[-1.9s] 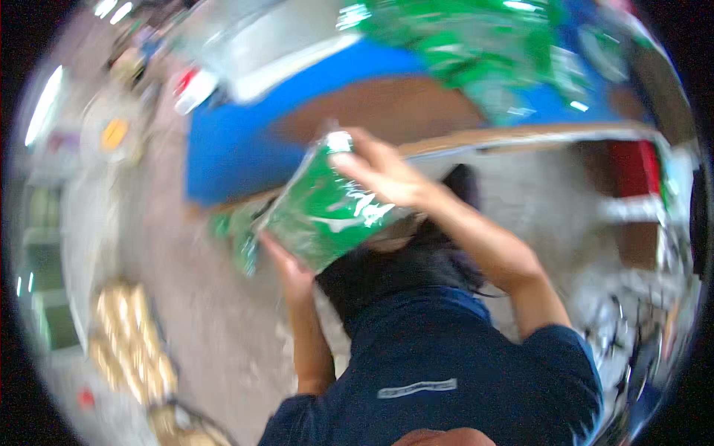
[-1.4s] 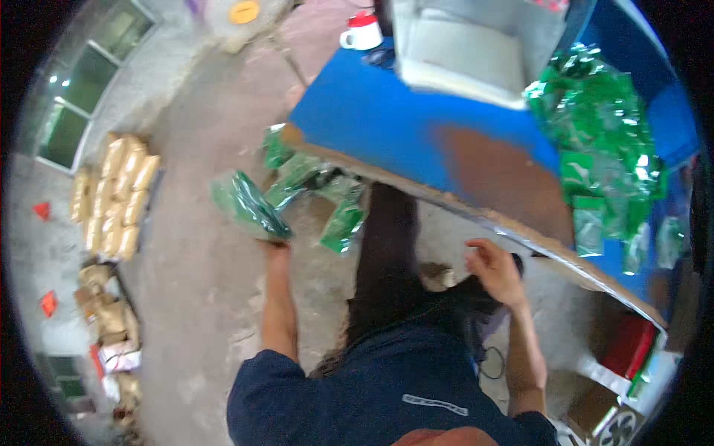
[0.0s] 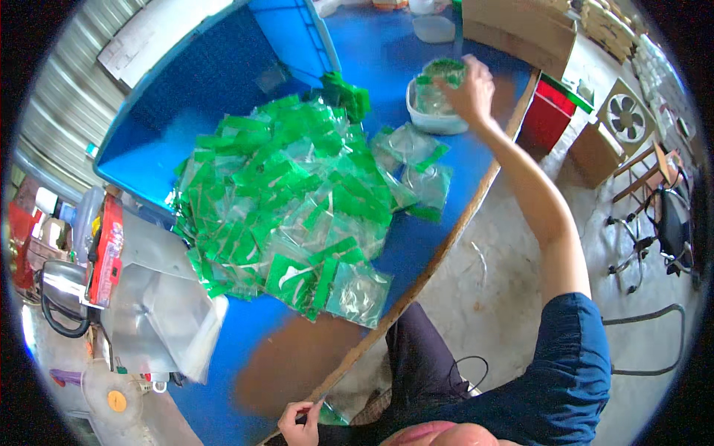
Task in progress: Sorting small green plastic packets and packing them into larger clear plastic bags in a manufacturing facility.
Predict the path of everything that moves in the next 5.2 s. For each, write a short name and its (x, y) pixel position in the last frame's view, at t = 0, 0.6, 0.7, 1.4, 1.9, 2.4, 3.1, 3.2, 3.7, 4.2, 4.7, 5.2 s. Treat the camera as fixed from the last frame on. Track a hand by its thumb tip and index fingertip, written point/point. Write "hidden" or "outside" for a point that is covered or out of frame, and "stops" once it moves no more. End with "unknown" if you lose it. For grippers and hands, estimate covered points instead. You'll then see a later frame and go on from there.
stack of green packets: (438, 87) (397, 74) (345, 127) (236, 412) (243, 445) outside outside outside outside outside outside outside
left hand: (315, 406)/(307, 404) (334, 411)/(298, 400) (337, 401)/(259, 382) (276, 377)/(244, 359) (265, 390)/(261, 373) (277, 425)/(282, 415) (283, 424)/(293, 411) (283, 423)/(293, 411) (283, 429)/(291, 418) (288, 420)/(292, 407) (282, 425)/(288, 412) (287, 431)/(292, 419)
right hand: (435, 84)/(461, 67) (421, 66)/(426, 58) (382, 103)/(384, 86) (285, 378)/(254, 337) (291, 407)/(262, 356) outside/(292, 423) (312, 432)/(302, 429) (313, 436)/(301, 430) (315, 425)/(314, 419) (319, 407)/(308, 394) (319, 426)/(294, 428) (329, 440)/outside

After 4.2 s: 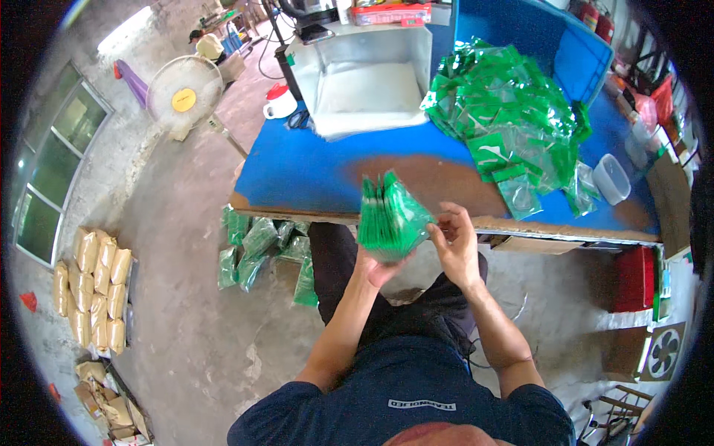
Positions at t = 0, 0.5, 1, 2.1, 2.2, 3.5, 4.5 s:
stack of green packets: (392, 217) (385, 217) (384, 221) (386, 219) (386, 219) (385, 211) (403, 229)
small green plastic packet: (519, 194) (519, 194) (519, 194) (519, 194) (519, 194) (519, 194) (467, 200)
left hand: (374, 219)/(393, 213) (372, 214)/(392, 210) (373, 221)/(393, 216) (367, 219)/(392, 212) (366, 218)/(392, 213) (350, 222)/(387, 212) (393, 247)/(406, 233)
right hand: (431, 226)/(439, 209) (427, 232)/(423, 209) (424, 249)/(416, 238) (404, 254)/(413, 239) (404, 254)/(415, 239) (396, 268)/(387, 251) (466, 241)/(473, 217)

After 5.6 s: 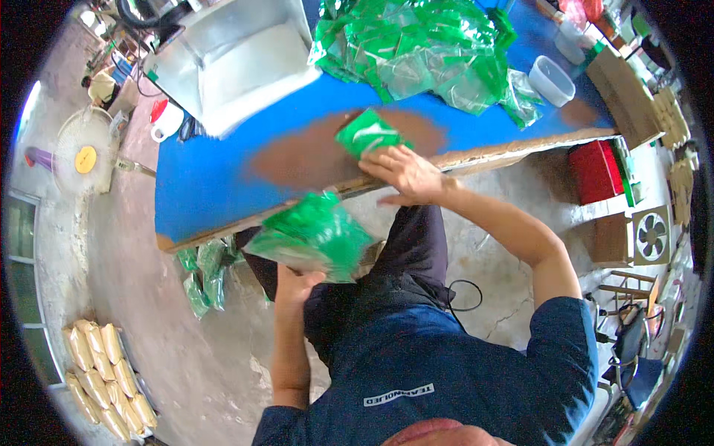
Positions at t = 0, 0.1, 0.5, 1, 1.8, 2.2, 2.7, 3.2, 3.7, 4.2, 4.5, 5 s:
stack of green packets: (311, 236) (324, 242) (321, 209) (305, 208) (303, 221) (297, 221) (272, 235) (276, 219) (279, 209) (288, 218) (281, 226) (252, 184)
pile of loose green packets: (413, 47) (413, 47) (413, 47) (413, 47) (401, 42) (399, 57) stops
small green plastic packet: (370, 136) (364, 153) hidden hidden hidden hidden hidden hidden hidden hidden hidden hidden
small green plastic packet: hidden hidden hidden hidden (357, 96) (357, 96) (313, 169) hidden hidden hidden hidden hidden
small green plastic packet: hidden hidden hidden hidden hidden (396, 135) (396, 135) (396, 135) (396, 135) (390, 135) (356, 145) (328, 138)
left hand: (300, 264)/(301, 240) (332, 278)/(324, 240) (325, 253)/(317, 221) (295, 238)/(306, 221) (289, 258)/(301, 236) (284, 261)/(299, 237) (273, 271)/(278, 242) (272, 256)/(282, 232) (277, 244)/(286, 217) (282, 251)/(290, 233) (274, 268)/(282, 245) (280, 220)/(261, 188)
right hand: (382, 197)/(367, 164) (376, 186)/(365, 173) (383, 102)/(392, 77) (384, 101)/(389, 75) (379, 81)/(396, 38) (366, 86)/(386, 52) (335, 185)/(335, 168) (336, 118)/(334, 111) (327, 184)/(324, 180) (354, 165)/(369, 134) (351, 169)/(355, 155) (309, 178)/(308, 128)

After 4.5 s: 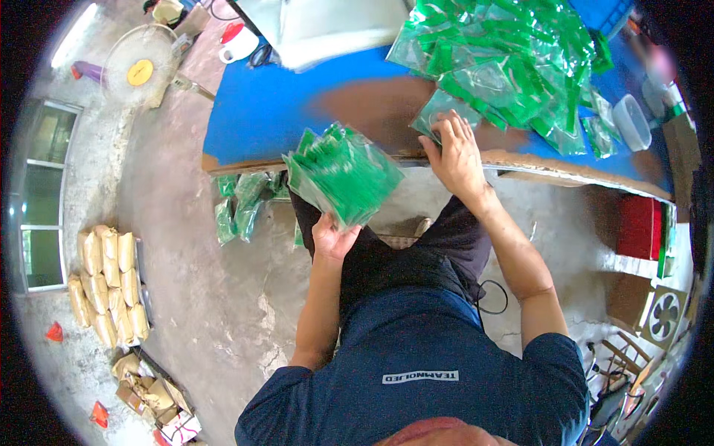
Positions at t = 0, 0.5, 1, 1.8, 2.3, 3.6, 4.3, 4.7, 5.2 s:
stack of green packets: (343, 175) (327, 124) (353, 101) (334, 94) (303, 114) (381, 107) (370, 131) (411, 122) (424, 138)
small green plastic packet: (444, 116) (428, 100) (428, 100) (428, 100) (437, 77) hidden hidden hidden hidden
left hand: (323, 215)/(338, 194) (346, 168)/(333, 131) (361, 130)/(331, 80) (336, 122)/(328, 99) (300, 139)/(291, 114) (385, 136)/(356, 91) (319, 115)/(323, 95) (372, 90)/(375, 85) (336, 31)/(326, 35)
right hand: (429, 138)/(436, 125) (395, 133)/(396, 85) (360, 134)/(377, 86) (328, 107)/(345, 80) (444, 104)/(423, 75) (390, 136)/(401, 49) (362, 145)/(368, 110) (395, 132)/(396, 101) (451, 121)/(426, 104)

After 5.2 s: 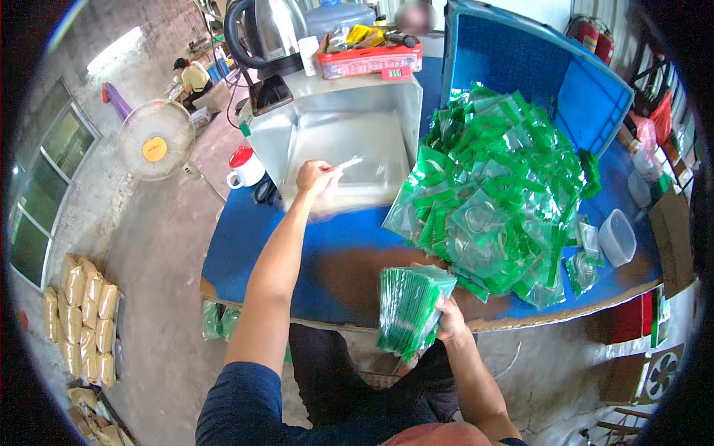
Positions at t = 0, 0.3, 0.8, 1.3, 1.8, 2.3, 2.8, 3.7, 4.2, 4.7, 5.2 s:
stack of green packets: (411, 309) (408, 303) (415, 338) (383, 317) (359, 328) (345, 362) (357, 354) (366, 318) (367, 317) (340, 299) (337, 275)
large clear plastic bag: (348, 173) (350, 169) (347, 246) (368, 325) (360, 364) (364, 359) (386, 347) (372, 327) (382, 328) (359, 313) (339, 301)
left hand: (341, 169)/(331, 171) (328, 153)/(323, 161) (367, 208)/(350, 208) (390, 311)/(378, 314) (421, 419)/(411, 409) (445, 291)/(456, 281) (297, 318)/(312, 299) (319, 306)/(328, 300) (317, 313)/(326, 302) (304, 295)/(312, 286) (321, 277)/(320, 248)
right hand: (436, 300)/(416, 270) (426, 288)/(414, 273) (415, 323)/(420, 293) (380, 289)/(373, 281) (349, 312)/(350, 294) (330, 337)/(328, 315) (356, 323)/(346, 313) (425, 300)/(377, 289) (406, 309)/(368, 303) (375, 294)/(371, 295) (345, 333)/(343, 315)

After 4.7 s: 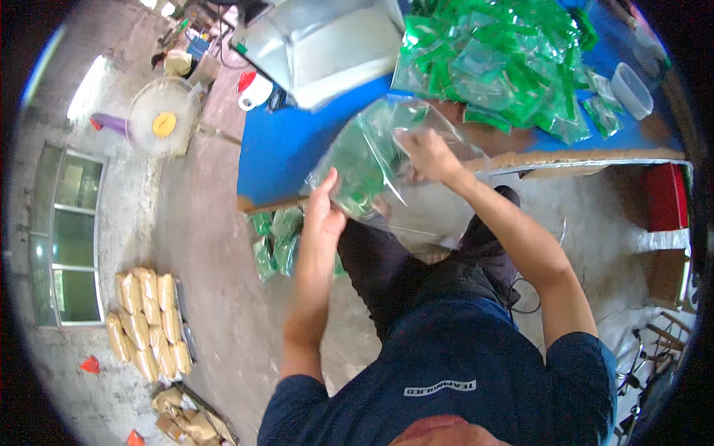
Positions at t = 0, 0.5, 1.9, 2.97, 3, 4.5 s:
stack of green packets: (366, 154) (360, 140) (302, 151) stops
large clear plastic bag: (390, 169) (371, 170) (314, 174) stops
small bunch of green packets: hidden hidden (411, 155) (408, 183) (407, 185) (412, 204)
left hand: (334, 166)/(340, 160) (347, 149)/(339, 124) (400, 204)/(414, 210) (416, 199)/(409, 186) (414, 201)/(408, 187) (423, 219)/(422, 199)
right hand: (398, 141)/(397, 150) (382, 194)/(377, 180) (438, 204)/(424, 173) (443, 140)/(456, 110) (445, 148)/(455, 117) (476, 176)/(473, 158)

